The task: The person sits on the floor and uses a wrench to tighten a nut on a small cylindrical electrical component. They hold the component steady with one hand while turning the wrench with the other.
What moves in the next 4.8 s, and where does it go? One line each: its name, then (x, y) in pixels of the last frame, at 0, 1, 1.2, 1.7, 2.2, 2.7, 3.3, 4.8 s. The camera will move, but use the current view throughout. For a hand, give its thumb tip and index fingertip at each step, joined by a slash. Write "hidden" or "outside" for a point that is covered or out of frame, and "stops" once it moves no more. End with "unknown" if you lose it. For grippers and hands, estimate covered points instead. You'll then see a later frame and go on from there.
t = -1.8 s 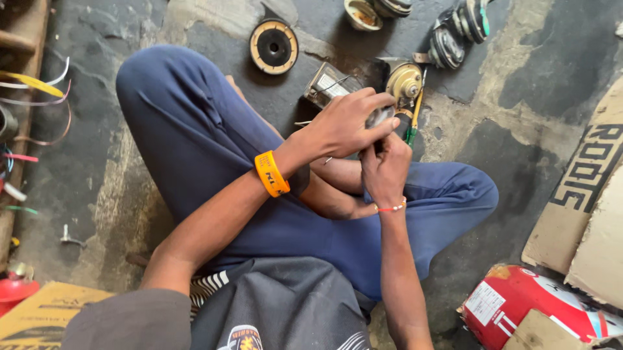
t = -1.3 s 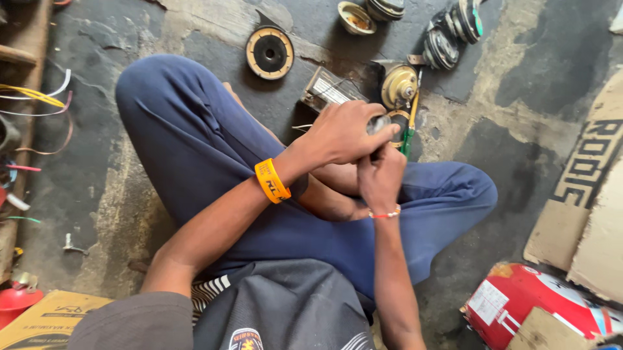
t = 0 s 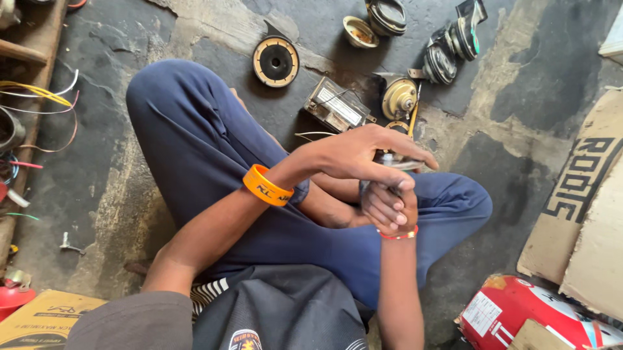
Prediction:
round metal diaphragm disc with center stud: (393, 163) (378, 122) (374, 115) (375, 112) (375, 111) (382, 120) (385, 119) (366, 110)
small piece of dark sandpaper: (393, 188) (376, 141) (375, 133) (375, 126) (373, 125) (379, 136) (385, 136) (403, 131)
left hand: (403, 184)/(426, 162) (386, 120)/(401, 119) (387, 110)/(389, 106) (383, 102)/(389, 115) (389, 101)/(388, 118) (396, 114)/(384, 125) (400, 112)/(398, 117) (368, 75)/(390, 108)
right hand: (409, 179)/(392, 184) (371, 130)/(361, 142) (365, 124)/(358, 135) (367, 122)/(358, 128) (370, 120)/(363, 132) (379, 128)/(373, 139) (380, 128)/(374, 139) (414, 122)/(395, 121)

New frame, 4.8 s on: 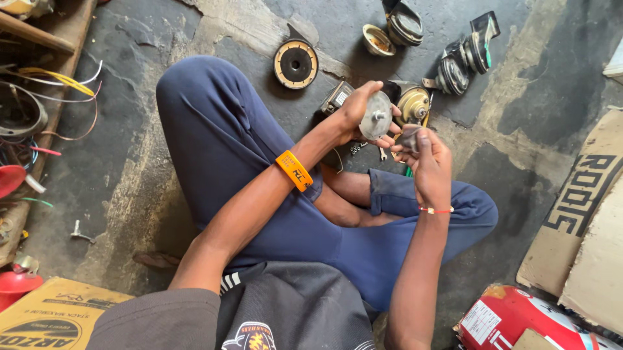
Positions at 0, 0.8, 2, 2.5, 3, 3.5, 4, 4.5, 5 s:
round metal diaphragm disc with center stud: (376, 116) (398, 125) (394, 121) (392, 125) (389, 123) (392, 133) stops
small piece of dark sandpaper: (412, 138) (413, 134) (393, 131) (390, 139) (411, 163) (389, 139) (394, 140) (400, 142) (394, 142)
left hand: (379, 82)/(399, 115) (408, 108)/(422, 101) (405, 104)/(405, 118) (406, 108)/(409, 119) (394, 84)/(422, 122) (405, 98)/(421, 134) (406, 102)/(420, 139) (407, 101)/(422, 134) (403, 99)/(421, 132)
right hand: (424, 130)/(404, 128) (407, 128)/(404, 127) (392, 129)/(385, 138) (391, 132)/(383, 140) (432, 160)/(407, 162) (395, 141)/(400, 132) (401, 138)/(400, 133) (406, 133)/(401, 143) (399, 138)/(400, 144)

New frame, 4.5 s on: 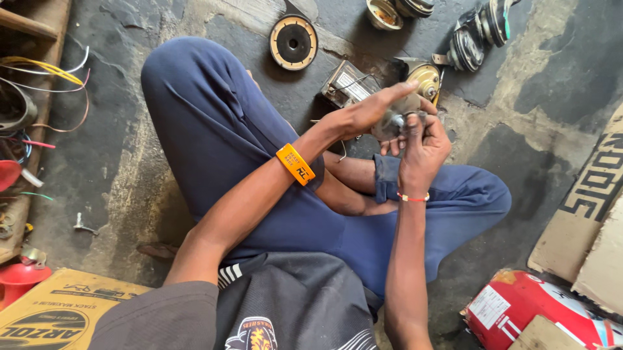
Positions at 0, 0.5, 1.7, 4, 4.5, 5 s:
round metal diaphragm disc with center stud: (397, 117) (395, 114) (408, 118) hidden hidden (338, 26)
small piece of dark sandpaper: (407, 124) (400, 125) (406, 138) (406, 127) (419, 125) (372, 101)
left hand: (414, 81)/(431, 115) (411, 78)/(429, 113) (416, 119)/(422, 103) unknown
right hand: (413, 115)/(408, 125) (405, 120)/(407, 127) (396, 130)/(397, 136) (397, 124)/(405, 116) (421, 123)/(427, 118) (380, 108)/(384, 98)

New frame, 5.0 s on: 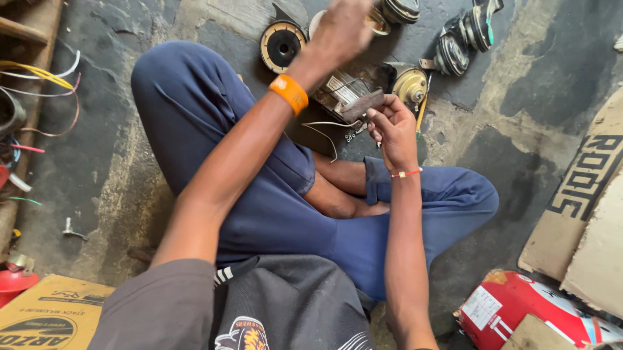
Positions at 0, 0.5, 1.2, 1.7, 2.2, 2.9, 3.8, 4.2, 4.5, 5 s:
small piece of dark sandpaper: (363, 105) (413, 110) (380, 115) (370, 110) (373, 107) (365, 113) (372, 106) (380, 105) (381, 108) (370, 113)
left hand: (387, 21)/(391, 2) (358, 106)/(366, 100) (354, 114)/(372, 102) (356, 117)/(374, 101) (357, 119)/(377, 99) (357, 121)/(378, 98) (357, 119)/(379, 92) (357, 121)/(380, 95) (356, 117)/(370, 94) (358, 117)/(375, 102)
right hand: (371, 112)/(375, 102) (397, 109)/(407, 101) (376, 117)/(380, 115) (376, 109)/(376, 111) (375, 107)/(376, 116) (371, 108)/(374, 117) (375, 106)/(376, 114) (389, 105)/(388, 110) (383, 106)/(383, 104) (374, 112)/(376, 116)

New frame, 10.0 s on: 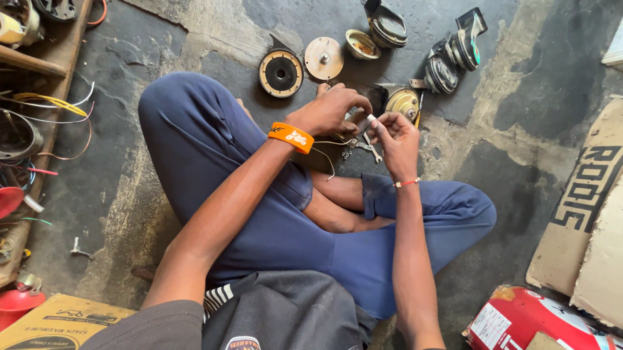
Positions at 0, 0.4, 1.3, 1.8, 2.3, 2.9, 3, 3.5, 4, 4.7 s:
small piece of dark sandpaper: (371, 120) (373, 123) (365, 129) (367, 125) (384, 117) (379, 122) (376, 124) (369, 125) (370, 122) (365, 130)
right hand: (375, 121)/(377, 123) (373, 124)/(373, 128) (370, 127)/(371, 136) (366, 126)/(368, 136) (386, 116)/(384, 118) (389, 124)/(386, 120) (386, 125)/(382, 122) (373, 126)/(374, 121) (370, 124)/(373, 127) (367, 129)/(369, 134)

